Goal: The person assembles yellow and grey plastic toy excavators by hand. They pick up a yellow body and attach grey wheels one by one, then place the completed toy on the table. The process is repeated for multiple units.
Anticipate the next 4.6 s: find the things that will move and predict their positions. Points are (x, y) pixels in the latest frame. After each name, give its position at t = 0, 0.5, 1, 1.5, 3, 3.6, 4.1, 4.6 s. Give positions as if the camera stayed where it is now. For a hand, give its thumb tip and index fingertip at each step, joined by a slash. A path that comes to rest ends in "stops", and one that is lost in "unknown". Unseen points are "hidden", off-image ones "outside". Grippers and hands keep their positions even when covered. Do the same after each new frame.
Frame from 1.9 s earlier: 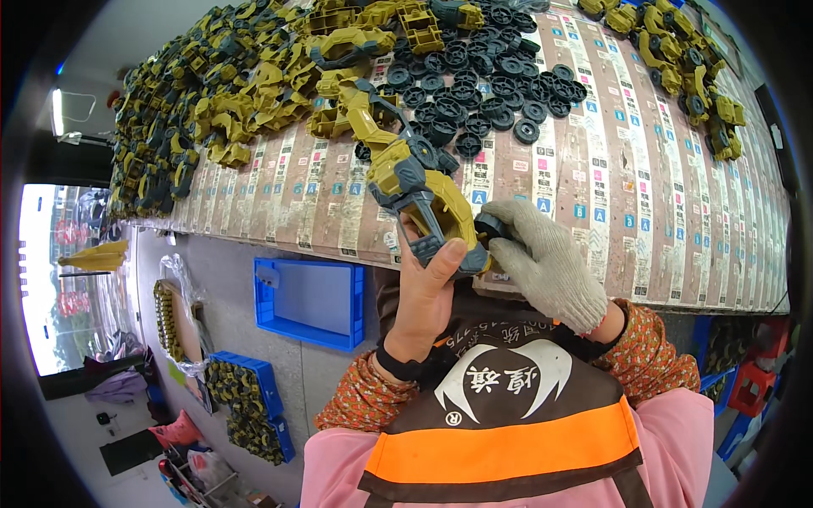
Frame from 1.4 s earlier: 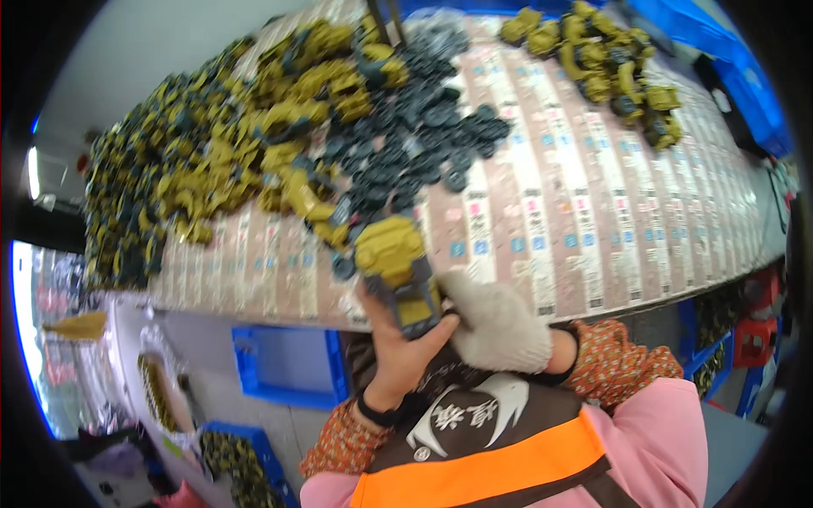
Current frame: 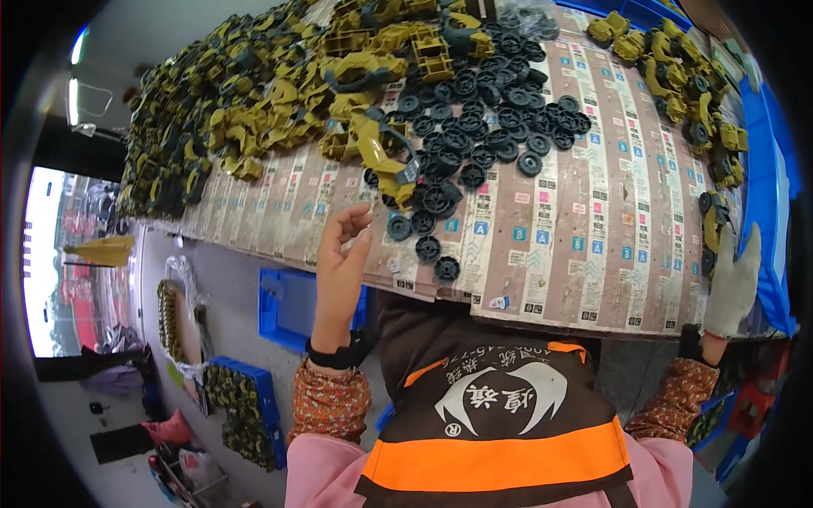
yellow and grey toy vehicle: (385, 155) (376, 158) (357, 170) (323, 264) (438, 293) (388, 314) (387, 311) (397, 290)
grey plastic wheel: hidden hidden (449, 188) (516, 224) (460, 249) (398, 263) (398, 257) (392, 229)
grey plastic wheel: (446, 269) (446, 269) (446, 269) (446, 269) (446, 269) (446, 269) (467, 257) (455, 294)
left hand: (368, 234)/(365, 209) (388, 134)/(327, 130) (345, 163)/(331, 144) (296, 249)/(327, 224) (459, 295)/(423, 239) (393, 297)/(382, 261) (363, 286)/(399, 277) (366, 264)/(397, 248)
right hand: (733, 230)/(754, 223) (496, 196)/(499, 177) (462, 201)/(450, 177) (524, 213)/(517, 201) (474, 266)/(468, 224) (473, 239)/(465, 223) (472, 255)/(477, 235) (462, 303)/(447, 273)

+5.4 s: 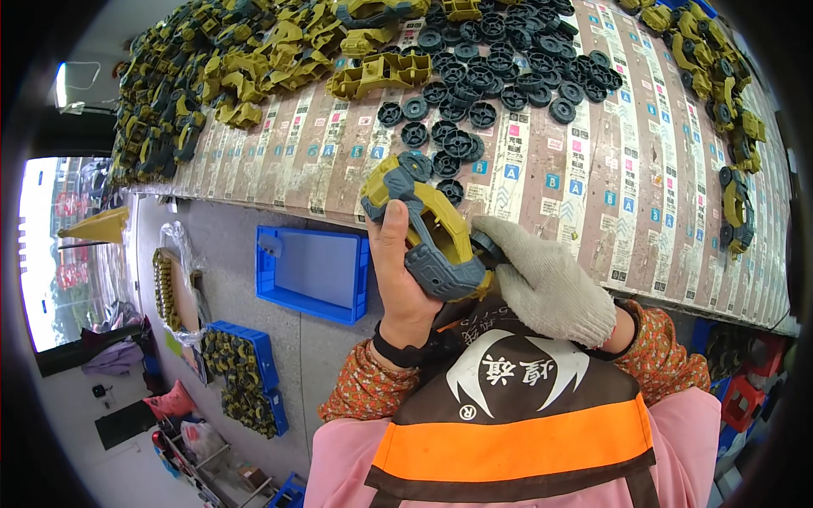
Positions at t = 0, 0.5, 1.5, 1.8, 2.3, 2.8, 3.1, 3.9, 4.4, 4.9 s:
yellow and grey toy vehicle: (426, 231) (424, 225) (437, 228) (478, 280) (432, 238) (423, 262) (421, 254) (464, 242) (473, 237) (460, 251)
grey plastic wheel: (415, 165) (423, 159) (438, 153) hidden hidden hidden hidden hidden hidden hidden
grey plastic wheel: (485, 248) (483, 255) (486, 264) hidden hidden hidden hidden hidden hidden hidden
grey plastic wheel: hidden hidden hidden hidden hidden hidden (547, 164) (497, 191) (500, 205) hidden
left hand: (394, 206)/(404, 185) (400, 204)/(403, 178) (377, 195)/(441, 181) (456, 212)/(490, 194) (357, 216)/(414, 181) (375, 234)/(384, 183) (359, 217)/(414, 175) (448, 225)/(436, 170) (505, 261)/(450, 180) (486, 278)/(440, 206)
right hand: (508, 264)/(482, 220) (515, 283)/(488, 221) (547, 211)/(525, 162) (520, 247)/(482, 197) (502, 292)/(494, 246) (469, 146)/(462, 126) (551, 155)/(545, 144) (513, 202)/(492, 173) (516, 231)/(505, 185) (502, 247)/(496, 221)

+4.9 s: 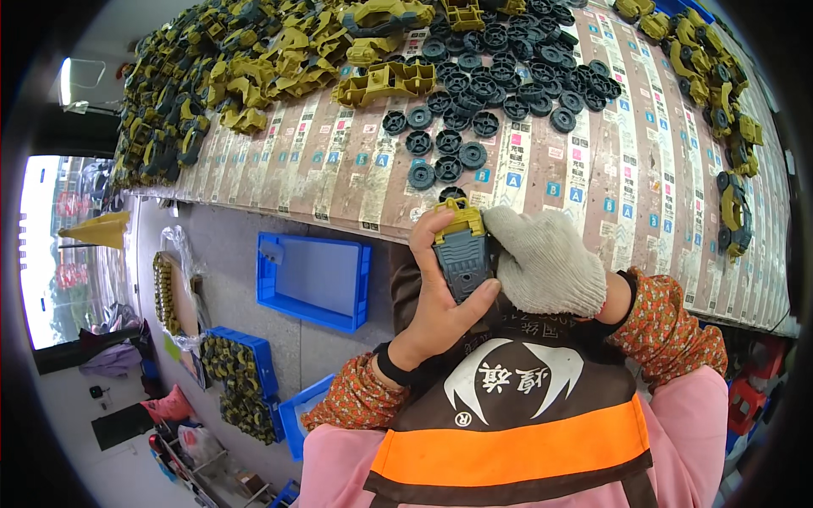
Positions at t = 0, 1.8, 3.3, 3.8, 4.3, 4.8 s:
yellow and grey toy vehicle: (464, 258) (408, 257) (546, 165) (722, 196) stops
yellow and grey toy vehicle: (464, 13) (464, 13) (464, 13) (464, 13) outside outside
grey plastic wheel: (452, 196) (484, 220) hidden hidden hidden hidden
left hand: (489, 285)/(444, 213) (372, 246)/(370, 198) (563, 187)/(499, 104) (443, 103)/(438, 80) (491, 19)/outside (418, 15)/outside
right hand: (505, 254)/(499, 228) (488, 229)/(485, 209) (569, 241)/(592, 202) (725, 224)/(739, 218) (705, 217)/(718, 195) (686, 197)/(691, 179)

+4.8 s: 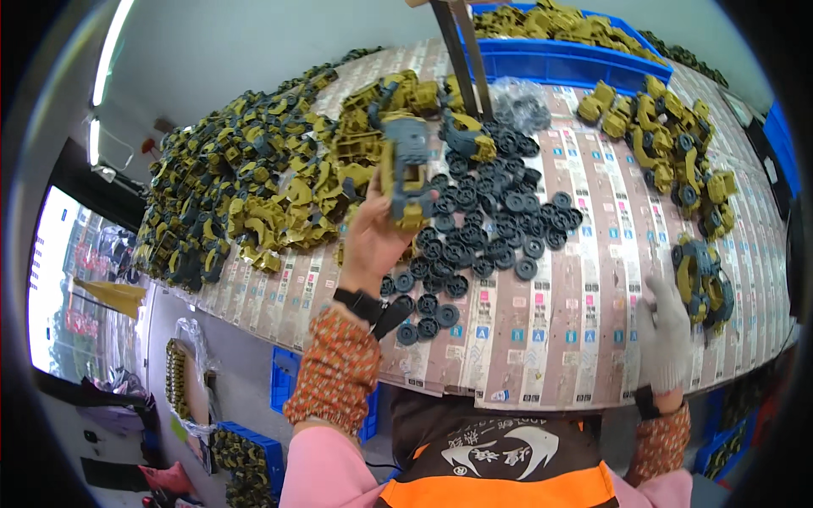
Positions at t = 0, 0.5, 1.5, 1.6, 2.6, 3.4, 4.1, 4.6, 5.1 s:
yellow and grey toy vehicle: (406, 171) (410, 308) (447, 358) (452, 355) (487, 365) (485, 366) (453, 358) stops
grey plastic wheel: hidden hidden (577, 200) (581, 200) hidden (512, 330) (461, 316) (458, 310) (455, 308)
grey plastic wheel: hidden (522, 269) (522, 269) (522, 269) (522, 269) (522, 269) (530, 298) (499, 371) (500, 373)
left hand: (388, 199)/(394, 161) (374, 312)/(429, 283) (414, 345)/(448, 325) (418, 345)/(448, 324) (506, 390)/(475, 326) (500, 381)/(477, 324) (425, 335)/(460, 328) stops
right hand: (646, 301)/(651, 281) (574, 192)/(566, 184) (571, 205)/(579, 192) (573, 205)/(579, 190) (516, 350)/(512, 326) (526, 324)/(519, 313) (537, 307)/(532, 287) (508, 381)/(502, 354) (508, 381)/(502, 358)

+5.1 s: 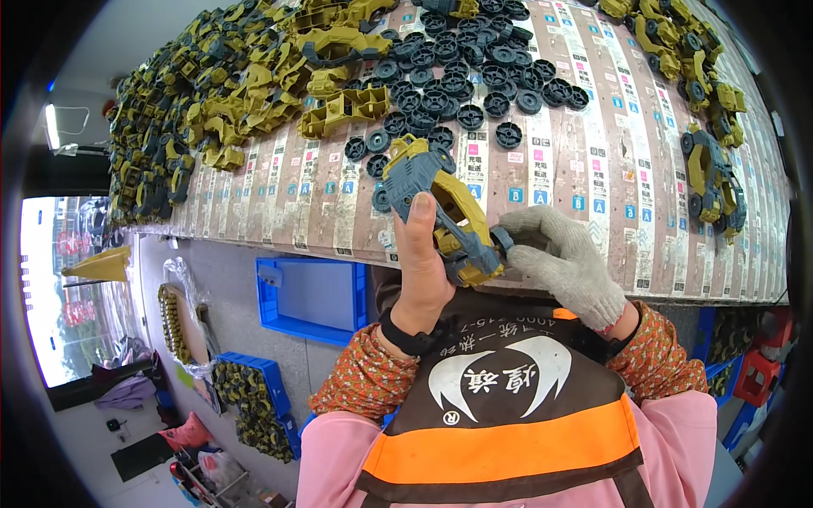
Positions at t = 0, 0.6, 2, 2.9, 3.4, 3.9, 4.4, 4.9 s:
yellow and grey toy vehicle: (442, 212) (461, 206) (469, 242) (468, 254) (473, 249) (443, 231) (411, 216) (416, 208)
grey plastic wheel: (502, 240) (502, 264) hidden hidden hidden hidden hidden hidden
grey plastic wheel: (508, 135) (508, 135) (556, 196) (500, 187) (496, 205) (439, 174) (384, 161) (397, 152)
grey plastic wheel: hidden hidden (500, 104) (500, 104) (500, 104) (484, 127) (469, 149) (474, 216)
left hand: (408, 195)/(449, 184) (499, 237)/(426, 161) (359, 206)/(433, 180) (459, 234)/(468, 213) (492, 245)/(451, 189) (411, 209)/(449, 201) (359, 196)/(399, 178) (373, 190)/(410, 169)
right hand: (512, 251)/(503, 224) (519, 275)/(500, 245) (560, 209)/(552, 186) (504, 201)/(500, 171) (515, 231)/(500, 195) (483, 111)/(485, 104) (480, 146)/(480, 131) (490, 230)/(480, 202)

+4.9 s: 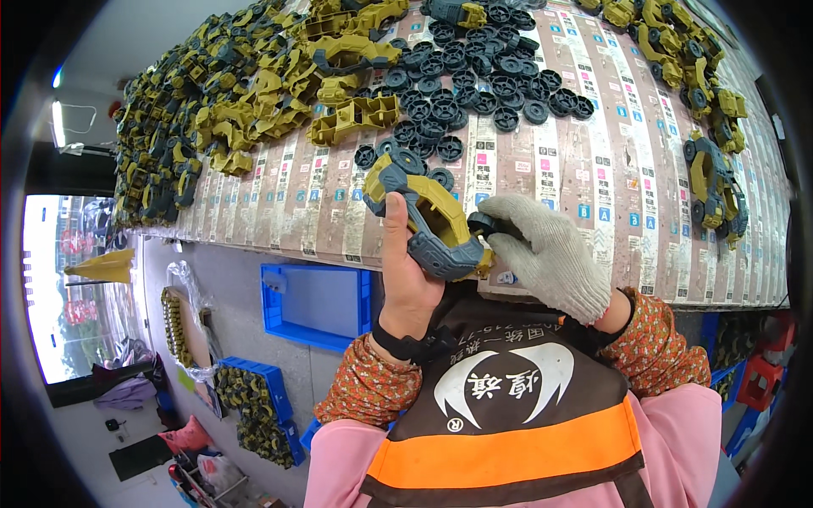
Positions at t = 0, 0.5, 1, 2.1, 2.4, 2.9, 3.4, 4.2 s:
yellow and grey toy vehicle: (426, 216) (435, 216) (469, 193) (691, 168) (688, 180) stops
yellow and grey toy vehicle: (455, 11) (455, 11) (455, 11) (455, 11) (452, 8) outside (520, 176) (524, 214)
grey plastic wheel: (408, 160) (429, 157) hidden hidden hidden hidden hidden hidden
grey plastic wheel: hidden hidden (583, 107) (583, 107) (583, 107) (583, 107) (585, 131) (587, 181)
left hand: (383, 198)/(419, 178) (411, 203)/(425, 181) (477, 188)/(461, 159) (476, 42)/(478, 19) (445, 32)/(459, 3) (436, 31)/(443, 6) (485, 239)/(508, 224) (541, 206)/(519, 170)
right hand: (499, 237)/(489, 211) (503, 260)/(497, 236) (516, 266)/(528, 214) (675, 193)/(688, 161) (652, 210)/(660, 181) (635, 186)/(638, 161) (581, 112)/(582, 102) (587, 187)/(586, 177)

